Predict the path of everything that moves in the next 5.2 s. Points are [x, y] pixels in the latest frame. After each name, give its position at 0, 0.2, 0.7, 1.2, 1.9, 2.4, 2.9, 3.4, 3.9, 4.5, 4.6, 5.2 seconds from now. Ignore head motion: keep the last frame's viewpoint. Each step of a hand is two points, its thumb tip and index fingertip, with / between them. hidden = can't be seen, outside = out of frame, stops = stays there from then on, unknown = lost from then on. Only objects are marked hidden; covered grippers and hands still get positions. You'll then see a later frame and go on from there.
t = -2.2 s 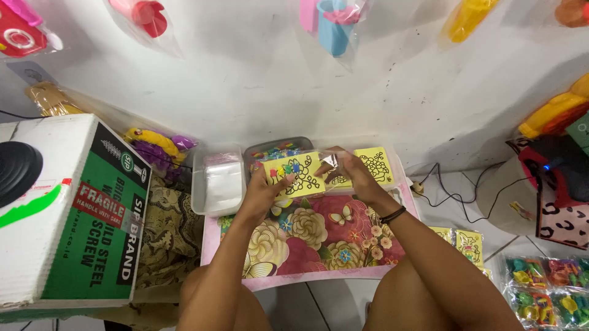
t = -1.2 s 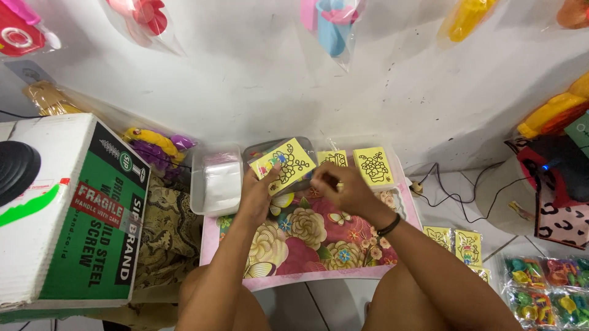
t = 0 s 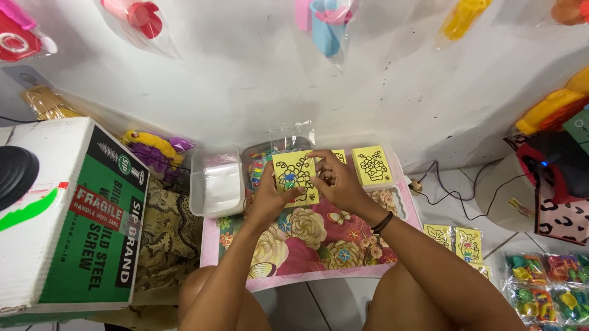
yellow picture card with colour packet in clear sleeve: [297, 178] [298, 179] [302, 183] [302, 184] [299, 182] [301, 189] [302, 189] [303, 189] [304, 182] [302, 178] [302, 178] [297, 175]
left hand: [303, 192]/[287, 162] [302, 189]/[288, 162] [280, 171]/[279, 167] [274, 168]/[264, 152] [273, 168]/[273, 155] [276, 171]/[277, 157] [277, 172]/[279, 159] [281, 171]/[278, 157] [313, 202]/[281, 145] [310, 200]/[273, 141] stops
right hand: [314, 178]/[310, 154] [318, 173]/[312, 148] [318, 175]/[311, 148] [319, 175]/[313, 149] [317, 175]/[310, 152] [320, 173]/[311, 152] [320, 172]/[311, 155] [320, 172]/[309, 158] [322, 168]/[321, 141] [316, 175]/[316, 139] stops

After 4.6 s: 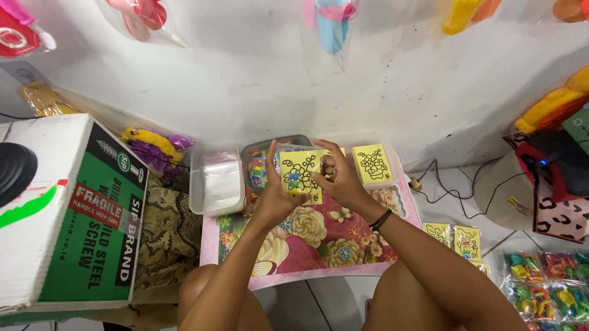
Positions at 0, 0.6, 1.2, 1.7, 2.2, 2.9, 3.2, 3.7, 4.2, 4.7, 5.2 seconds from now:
yellow picture card with colour packet in clear sleeve: [301, 177] [296, 174] [298, 177] [299, 181] [300, 181] [301, 181] [302, 186] [303, 192] [304, 196] [303, 198] [303, 187]
left hand: [309, 197]/[272, 139] [305, 195]/[268, 139] [288, 172]/[254, 138] [275, 166]/[280, 157] [275, 167]/[278, 159] [277, 170]/[278, 172] [278, 170]/[276, 173] [279, 171]/[278, 176] [277, 172]/[279, 178] [276, 173]/[277, 182] [293, 188]/[291, 188]
right hand: [314, 173]/[314, 139] [317, 172]/[315, 139] [319, 172]/[315, 142] [317, 174]/[309, 151] [319, 171]/[312, 156] [316, 171]/[317, 171] [317, 173]/[319, 176] [316, 175]/[313, 165] [319, 169]/[325, 181] [320, 173]/[325, 182] [323, 161]/[325, 175]

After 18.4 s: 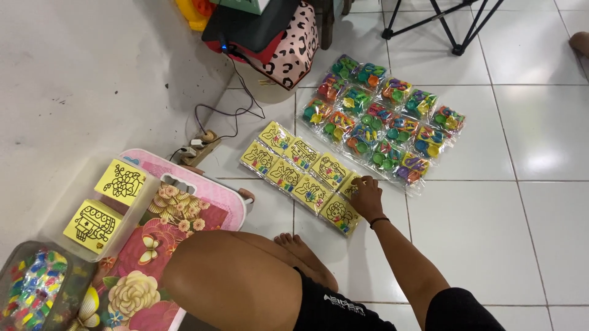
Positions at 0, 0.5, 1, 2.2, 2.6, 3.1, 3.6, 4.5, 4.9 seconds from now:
right hand: [356, 195]/[354, 185] [338, 181]/[335, 173] [217, 221]/[205, 209] [183, 276]/[187, 265] [163, 294]/[168, 277] [143, 301]/[147, 283] [125, 314]/[129, 292] outside/[51, 330] outside

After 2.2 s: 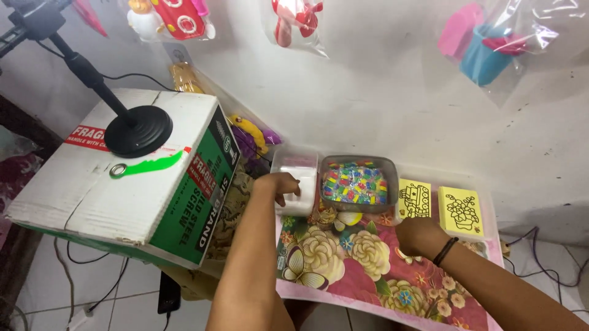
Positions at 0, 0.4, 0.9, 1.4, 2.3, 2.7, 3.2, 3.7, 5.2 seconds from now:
empty clear plastic sleeve: [298, 187] [288, 178] [278, 177] [260, 155] [364, 178] [365, 182] [362, 182] [357, 181] [362, 175]
left hand: [299, 195]/[291, 187] [299, 198]/[291, 190] [287, 189]/[281, 187] [273, 161]/[264, 162] [340, 207]/[344, 200] [357, 189]/[349, 161] [345, 191]/[346, 189] [339, 187]/[337, 188] [348, 183]/[350, 177]
right hand: [411, 247]/[413, 243] [398, 241]/[402, 235] [386, 229]/[392, 222] [377, 223]/[382, 214] [371, 183]/[376, 192] [379, 180]/[376, 185] [382, 172]/[381, 176] [382, 168]/[380, 173] [389, 165]/[369, 184]

